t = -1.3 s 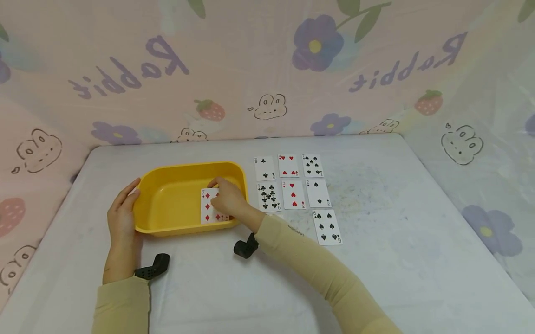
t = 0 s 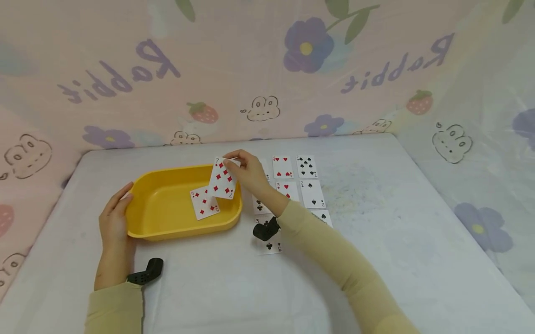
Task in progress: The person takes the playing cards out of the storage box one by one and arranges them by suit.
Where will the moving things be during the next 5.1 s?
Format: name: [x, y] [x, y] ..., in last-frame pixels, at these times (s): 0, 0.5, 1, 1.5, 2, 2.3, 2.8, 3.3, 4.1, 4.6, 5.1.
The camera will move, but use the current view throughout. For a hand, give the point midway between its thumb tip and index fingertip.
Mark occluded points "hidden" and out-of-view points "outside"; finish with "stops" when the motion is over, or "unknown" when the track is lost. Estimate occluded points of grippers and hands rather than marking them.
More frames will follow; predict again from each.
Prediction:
eight of diamonds card: [223, 178] [258, 171] [285, 167] [309, 162] [326, 162] stops
right hand: [226, 159] [257, 153] [285, 152] [314, 153] [332, 151] [335, 153] [335, 156] [327, 155] [284, 159] [259, 165] [231, 172]

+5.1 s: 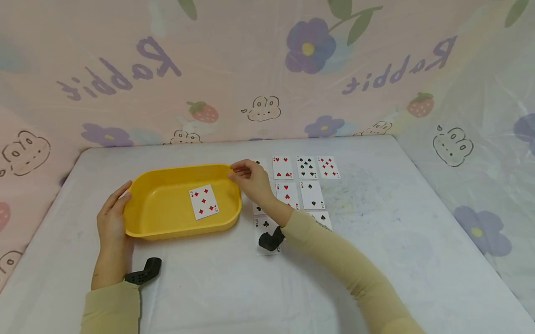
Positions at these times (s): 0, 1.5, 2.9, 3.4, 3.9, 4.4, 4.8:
five of diamonds card: [204, 201] [204, 201] [199, 200] [204, 185] [233, 176] [267, 173] [288, 175]
right hand: [231, 172] [196, 194] [199, 186] [206, 169] [236, 160] [270, 159] [291, 162]

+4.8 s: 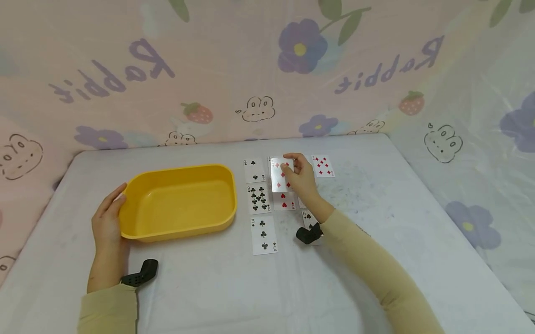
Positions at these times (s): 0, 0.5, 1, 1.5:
five of diamonds card: [283, 174] [307, 179] [326, 186] [332, 191]
right hand: [285, 161] [310, 166] [329, 174] [336, 178]

